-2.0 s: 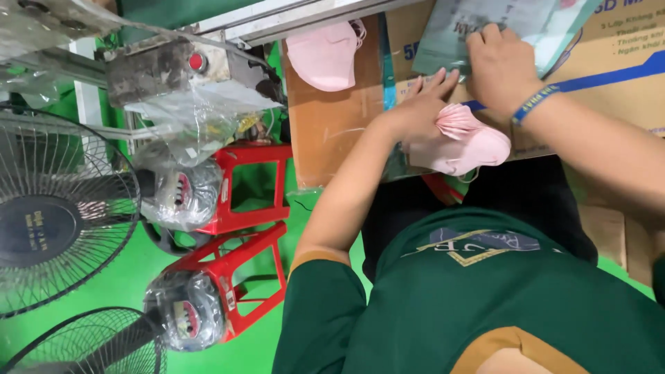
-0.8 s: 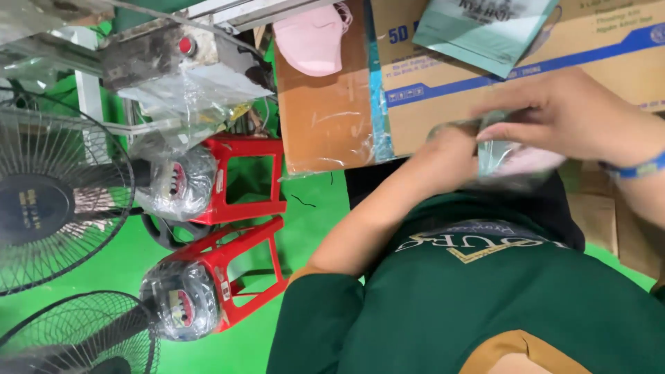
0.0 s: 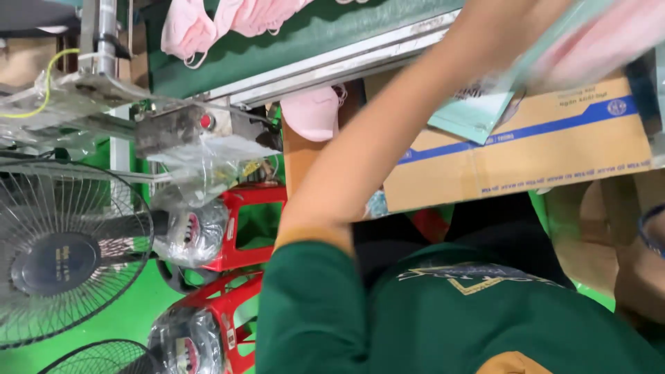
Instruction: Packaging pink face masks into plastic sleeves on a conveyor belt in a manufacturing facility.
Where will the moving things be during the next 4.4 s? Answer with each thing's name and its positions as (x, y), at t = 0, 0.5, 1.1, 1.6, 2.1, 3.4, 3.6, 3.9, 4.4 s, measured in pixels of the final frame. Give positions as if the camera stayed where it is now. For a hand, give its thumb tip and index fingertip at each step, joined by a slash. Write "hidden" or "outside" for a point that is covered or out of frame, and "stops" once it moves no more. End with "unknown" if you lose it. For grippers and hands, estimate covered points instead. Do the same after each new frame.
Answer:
stack of pink masks: hidden outside (448, 137) (411, 188) (448, 161) (412, 166) (432, 138) (465, 180) (458, 235)
teal plastic sleeve: (473, 107) (473, 107) (473, 107) (473, 107) (473, 107) (446, 118) (454, 131) (451, 183) (451, 227)
left hand: (542, 44)/(538, 37) outside (438, 177)/(420, 115) (413, 214)/(393, 160) (403, 225)/(397, 165) (396, 161)/(403, 148) (421, 168)/(423, 152) (440, 212)/(452, 188) (421, 220)/(410, 189)

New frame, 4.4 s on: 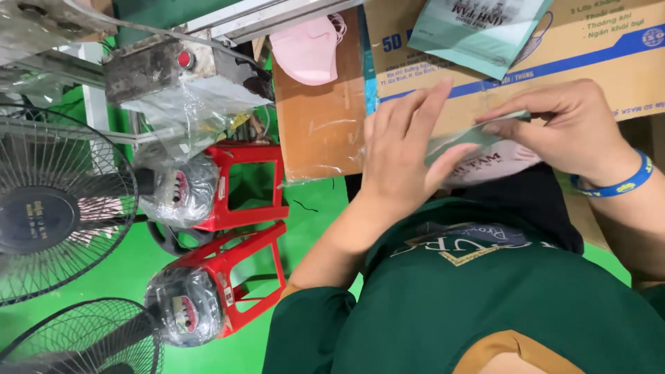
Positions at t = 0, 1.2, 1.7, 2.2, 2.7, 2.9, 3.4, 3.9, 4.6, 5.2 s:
teal plastic sleeve: (486, 154) outside hidden hidden hidden hidden hidden hidden hidden hidden
stack of pink masks: hidden outside (501, 25) (442, 117) (441, 156) (432, 142) (474, 141) (457, 47) (479, 107) (503, 169)
teal plastic sleeve: (478, 26) (478, 26) (478, 26) (478, 26) (478, 26) (497, 27) (494, 10) (497, 44) (492, 128) (503, 156)
left hand: (463, 140)/(453, 103) outside (488, 80)/outside (432, 138)/(421, 78) (403, 168)/(403, 146) (418, 147)/(426, 108) (460, 140)/(471, 112) (443, 82)/(442, 69) (474, 143)/(473, 123) (459, 139)/(455, 125)
right hand: (500, 128)/(487, 117) outside (519, 65)/(534, 31) (441, 137)/(439, 101) (459, 144)/(454, 113) (483, 78)/(488, 71) (484, 49)/(478, 34) (468, 83)/(462, 39) (519, 120)/(496, 98) (527, 113)/(525, 104)

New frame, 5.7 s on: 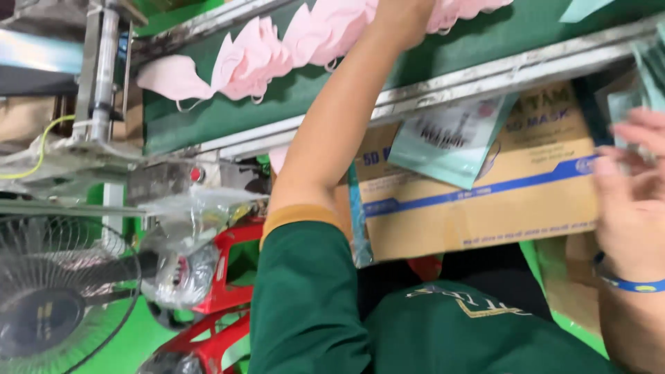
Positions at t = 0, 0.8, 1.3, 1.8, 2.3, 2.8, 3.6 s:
stack of pink masks: (447, 10) outside (469, 132) (396, 212) (417, 209) (415, 221) (412, 148)
teal plastic sleeve: (449, 137) (449, 137) (449, 137) (449, 137) (449, 137) (439, 137) (445, 163)
left hand: (419, 32)/(424, 15) (469, 12)/(460, 8) (455, 155)/(438, 82) (404, 239)/(373, 173) (393, 264)/(375, 192) (394, 223)/(407, 176) (393, 174)/(399, 160)
right hand: (606, 160)/(617, 138) (489, 89)/(491, 71) (483, 158)/(481, 122) (401, 232)/(392, 191) (423, 222)/(408, 202) (432, 181)/(437, 177) (404, 186)/(394, 154)

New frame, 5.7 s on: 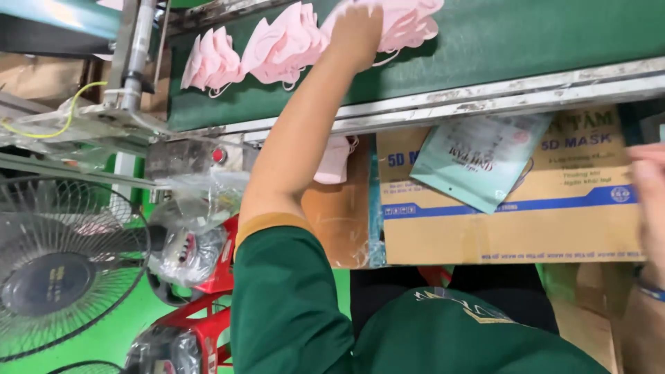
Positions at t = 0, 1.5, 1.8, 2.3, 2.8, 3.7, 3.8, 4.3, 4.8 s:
stack of pink masks: (395, 23) (415, 212) (415, 214) (442, 212) (442, 203) (430, 225) (432, 227) (407, 231) (454, 236)
teal plastic sleeve: (478, 156) (478, 156) (478, 156) (478, 156) (478, 156) (478, 156) (478, 156) (476, 148) (477, 129)
left hand: (376, 43)/(375, 10) (406, 244)/(393, 179) (413, 247)/(398, 183) (409, 202)/(402, 178) (396, 171)/(397, 158) (426, 227)/(420, 193) (426, 220)/(422, 194) (396, 234)/(399, 211) (447, 236)/(457, 215)

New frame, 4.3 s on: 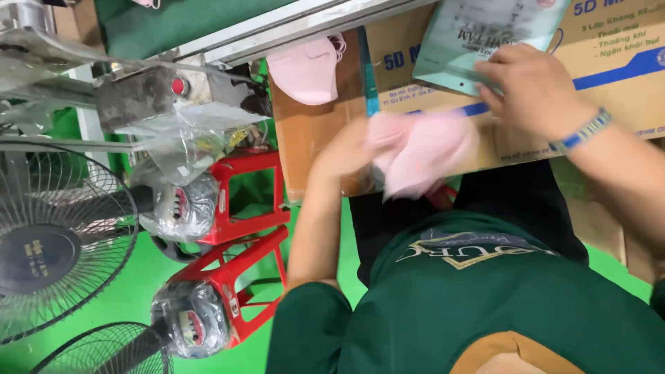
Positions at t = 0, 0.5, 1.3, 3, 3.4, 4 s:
stack of pink masks: (421, 149) (470, 147) (435, 108) (569, 134) hidden hidden
teal plastic sleeve: (488, 39) (485, 18) (491, 52) (568, 98) hidden hidden
left hand: (410, 154)/(409, 128) (463, 147)/(471, 123) (419, 116)/(423, 92) (544, 82)/(538, 53) outside outside
right hand: (475, 110)/(468, 89) (475, 71)/(485, 60) (482, 67)/(472, 59) unknown

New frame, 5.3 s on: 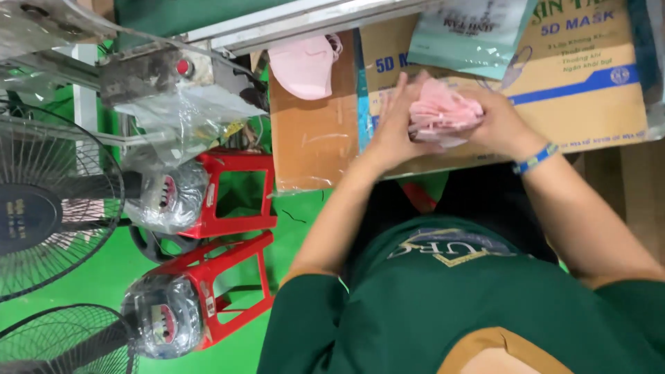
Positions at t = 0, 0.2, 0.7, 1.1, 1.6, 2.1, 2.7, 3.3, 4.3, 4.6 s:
stack of pink masks: (444, 112) (439, 126) (449, 118) (441, 152) (451, 167) (459, 173) (424, 95) (511, 201) (635, 162) (539, 135)
teal plastic sleeve: (470, 31) (470, 31) (470, 31) (470, 31) (498, 44) (506, 48) (533, 79) (592, 194) outside outside
left hand: (438, 150)/(429, 91) (431, 144)/(422, 99) (441, 144)/(430, 102) (410, 172)/(412, 135) (439, 168)/(450, 112) (455, 177)/(468, 150) (416, 114)/(419, 97) (473, 199)/(479, 183) unknown
right hand: (450, 141)/(447, 99) (459, 156)/(453, 83) (449, 141)/(445, 115) (456, 158)/(439, 133) (468, 114)/(471, 102) (460, 117)/(457, 84) (438, 122)/(437, 84) (467, 179)/(461, 145) (646, 100)/(639, 97) (550, 148)/(554, 84)

